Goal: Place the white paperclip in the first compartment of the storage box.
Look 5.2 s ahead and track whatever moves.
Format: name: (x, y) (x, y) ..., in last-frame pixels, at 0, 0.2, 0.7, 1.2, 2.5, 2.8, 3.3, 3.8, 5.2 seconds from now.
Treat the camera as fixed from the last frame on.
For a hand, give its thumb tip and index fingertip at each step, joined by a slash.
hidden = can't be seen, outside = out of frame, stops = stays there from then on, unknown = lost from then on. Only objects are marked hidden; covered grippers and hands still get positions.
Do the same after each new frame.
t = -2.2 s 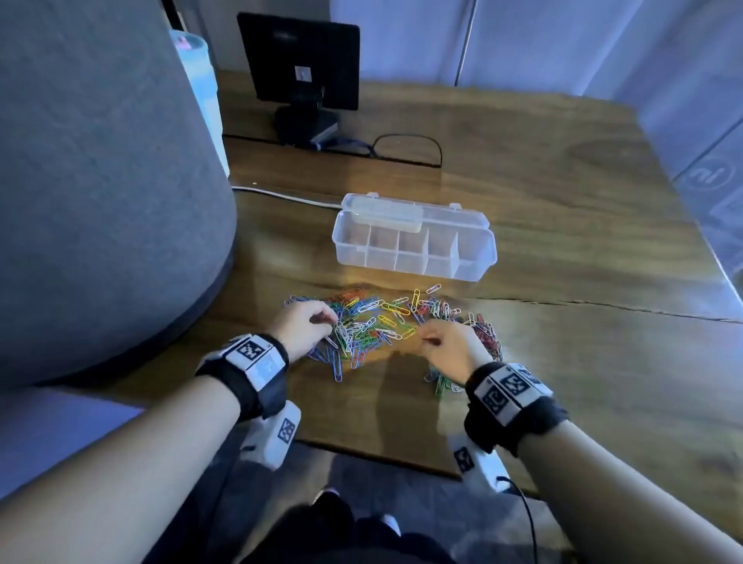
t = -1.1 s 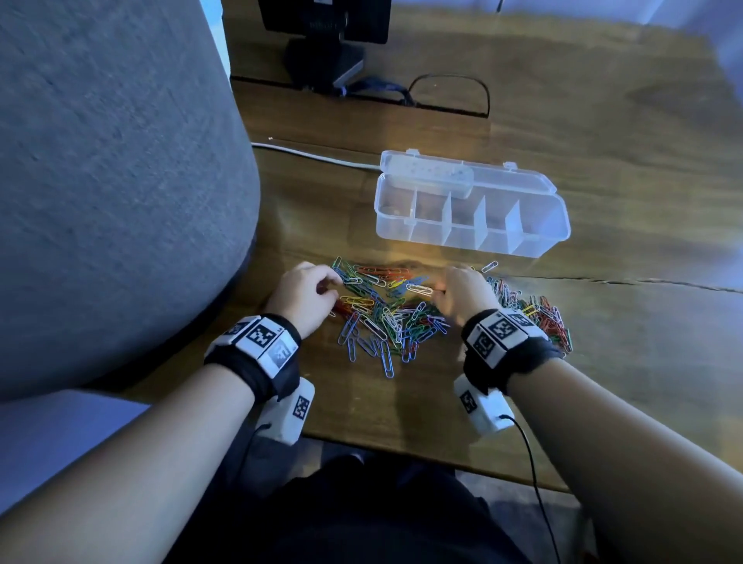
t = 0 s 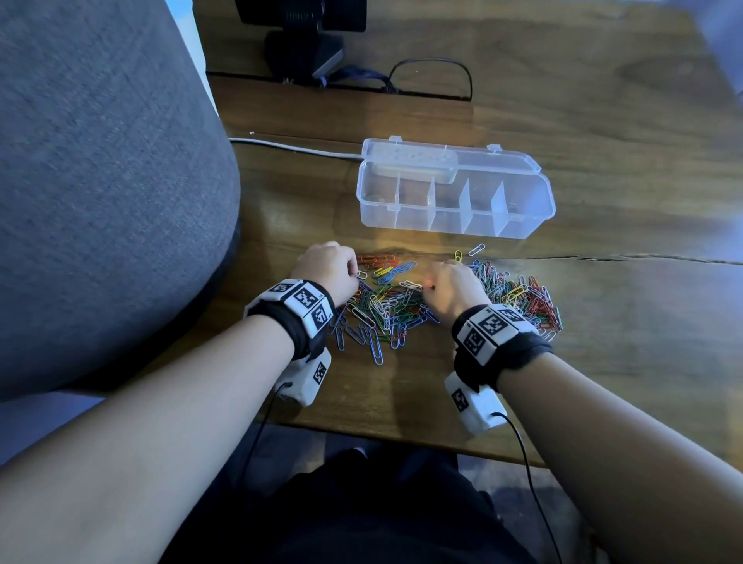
bunch of white paperclips: hidden hidden (328, 263) hidden hidden (360, 255) (377, 292) (372, 280) (365, 173)
bunch of white paperclips: (412, 284) (415, 284) (413, 280) (423, 281) (410, 280) (435, 265) (405, 289) (411, 279) (410, 179)
left hand: (350, 272)/(356, 277) (345, 259)/(345, 262) (320, 266)/(334, 256) (331, 263)/(344, 266) (355, 281)/(362, 285) (364, 257)/(361, 264) (383, 303)/(389, 296) (363, 278)/(364, 284) (353, 123)/(385, 166)
right hand: (433, 280)/(431, 284) (436, 286)/(430, 277) (418, 286)/(422, 274) (425, 281)/(430, 283) (414, 284)/(427, 291) (437, 276)/(441, 272) (406, 288)/(411, 282) (417, 282)/(417, 280) (431, 132)/(395, 162)

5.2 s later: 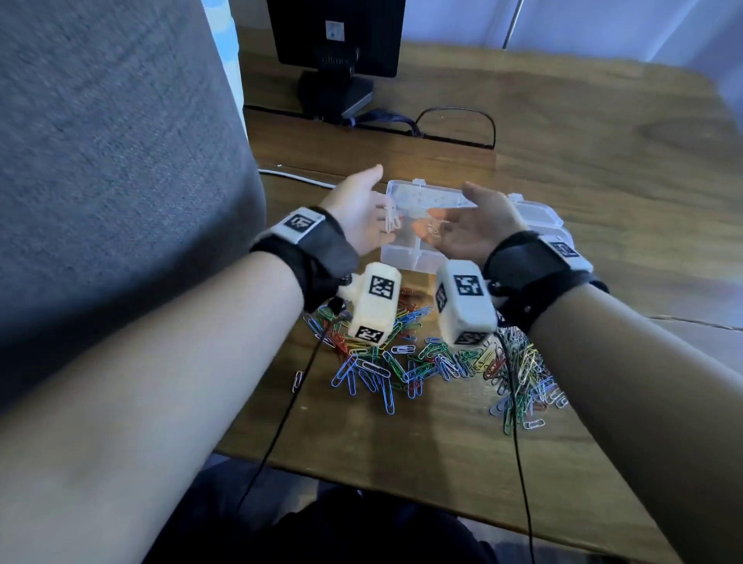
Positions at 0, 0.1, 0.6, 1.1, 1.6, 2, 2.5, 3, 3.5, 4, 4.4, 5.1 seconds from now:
bunch of white paperclips: (435, 228) (413, 226) hidden hidden hidden hidden hidden hidden hidden hidden hidden hidden
bunch of white paperclips: hidden hidden hidden hidden (452, 298) (440, 307) (424, 318) (408, 329) (393, 338) (376, 336) (369, 334) (376, 299)
bunch of white paperclips: hidden hidden hidden hidden (512, 346) (512, 348) (512, 351) (511, 354) (482, 354) (459, 353) (459, 345) (460, 297)
left hand: (384, 171)/(411, 214) (392, 174)/(409, 214) (388, 294)/(397, 298) (460, 306)/(457, 307) (448, 297)/(448, 297) (376, 318)/(385, 322) (398, 348)/(401, 346) (404, 337)/(404, 336) (379, 332)/(389, 331) (366, 329)/(373, 331) (388, 306)/(370, 324) (355, 252)/(399, 279)
right hand: (459, 185)/(421, 211) (454, 188)/(420, 206) (505, 300)/(498, 300) (506, 303)/(498, 303) (501, 332)/(502, 327) (468, 335)/(467, 333) (467, 327)/(474, 343) (498, 351)/(506, 342) (457, 357)/(456, 352) (456, 353)/(457, 355) (456, 346)/(469, 352) (461, 291)/(436, 277)

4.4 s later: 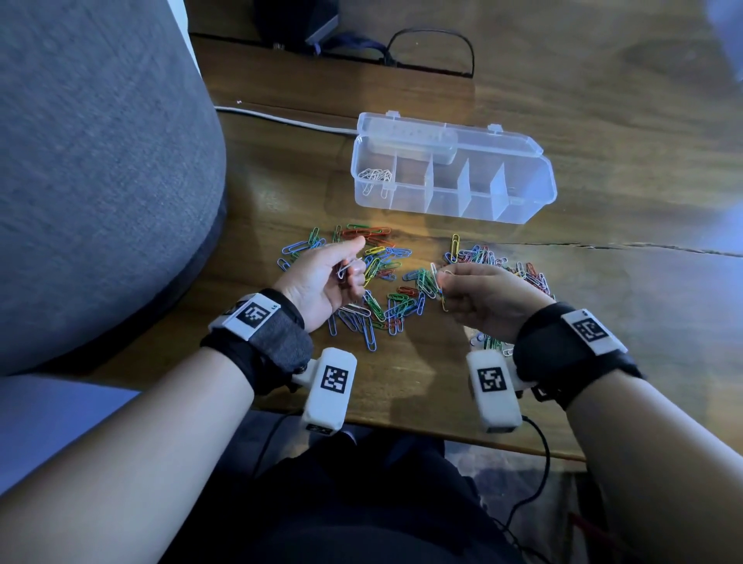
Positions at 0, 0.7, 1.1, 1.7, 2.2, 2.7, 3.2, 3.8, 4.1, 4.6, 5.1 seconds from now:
bunch of white paperclips: (345, 270) (350, 235) (336, 178) hidden hidden hidden hidden hidden hidden hidden hidden
bunch of white paperclips: (438, 277) (436, 226) (442, 177) hidden hidden hidden hidden hidden hidden hidden hidden
white paperclip: (275, 328) (275, 328) (275, 328) hidden hidden hidden hidden (297, 274) (301, 275) (309, 266) (324, 262)
left hand: (363, 241)/(344, 259) (325, 185)/(373, 213) (298, 109)/(352, 162) (325, 163)/(351, 187) (291, 325)/(274, 316) (289, 321)/(291, 324) (292, 279)/(296, 282) (296, 274)/(296, 279) (302, 270)/(297, 271) (310, 266)/(305, 264) (321, 264)/(318, 264)
right hand: (435, 278)/(448, 282) (438, 220)/(412, 206) (462, 134)/(419, 168) (440, 182)/(423, 193) (367, 299)/(376, 306) (359, 304)/(361, 300) (360, 279)/(348, 271) (359, 283)/(361, 288) (361, 291)/(350, 286) (372, 289)/(365, 276) (396, 274)/(394, 268)

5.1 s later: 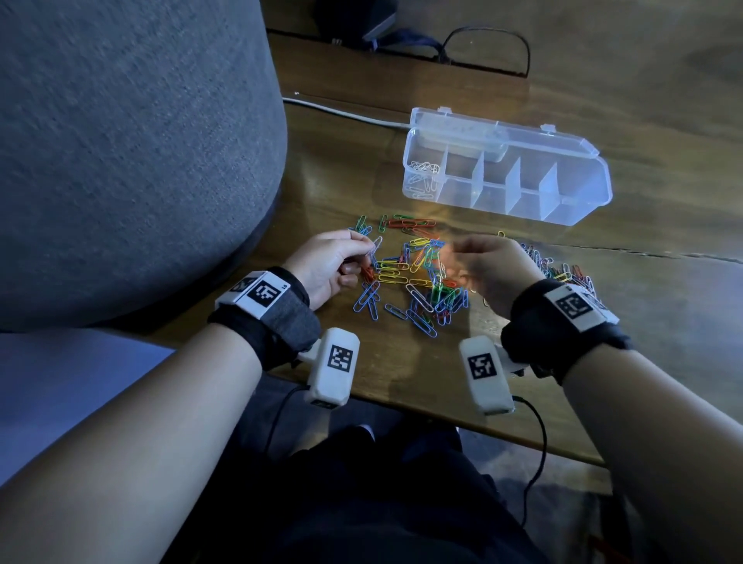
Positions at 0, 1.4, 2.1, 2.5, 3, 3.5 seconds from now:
white paperclip: (375, 245) (430, 239) (418, 211) (420, 219) hidden hidden
blue paperclip: hidden (450, 254) (425, 231) (426, 231) (461, 229) hidden
left hand: (370, 249)/(369, 247) (424, 237)/(424, 244) (410, 212)/(419, 231) (412, 218)/(425, 215) (387, 222)/(406, 234) (381, 246)/(390, 234)
right hand: (441, 264)/(441, 258) (449, 246)/(456, 250) (427, 235)/(436, 251) (422, 232)/(439, 255) (464, 235)/(486, 251) (435, 277)/(439, 283)

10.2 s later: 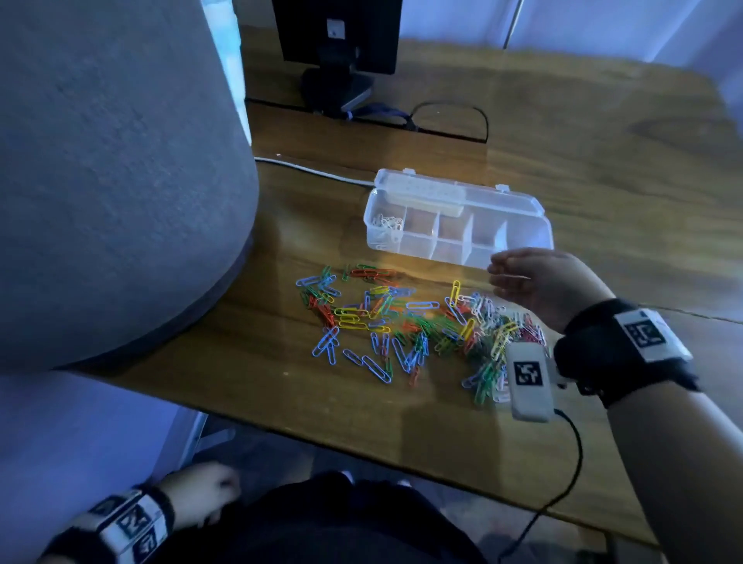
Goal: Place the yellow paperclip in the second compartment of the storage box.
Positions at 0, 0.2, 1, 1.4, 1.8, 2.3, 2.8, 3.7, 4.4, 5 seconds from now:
bunch of white paperclips: hidden hidden hidden hidden (464, 292) (459, 297) (466, 288) hidden (416, 287) (352, 213)
bunch of white paperclips: hidden hidden hidden hidden (522, 293) (539, 309) (536, 315) (529, 324) (509, 311) (437, 226)

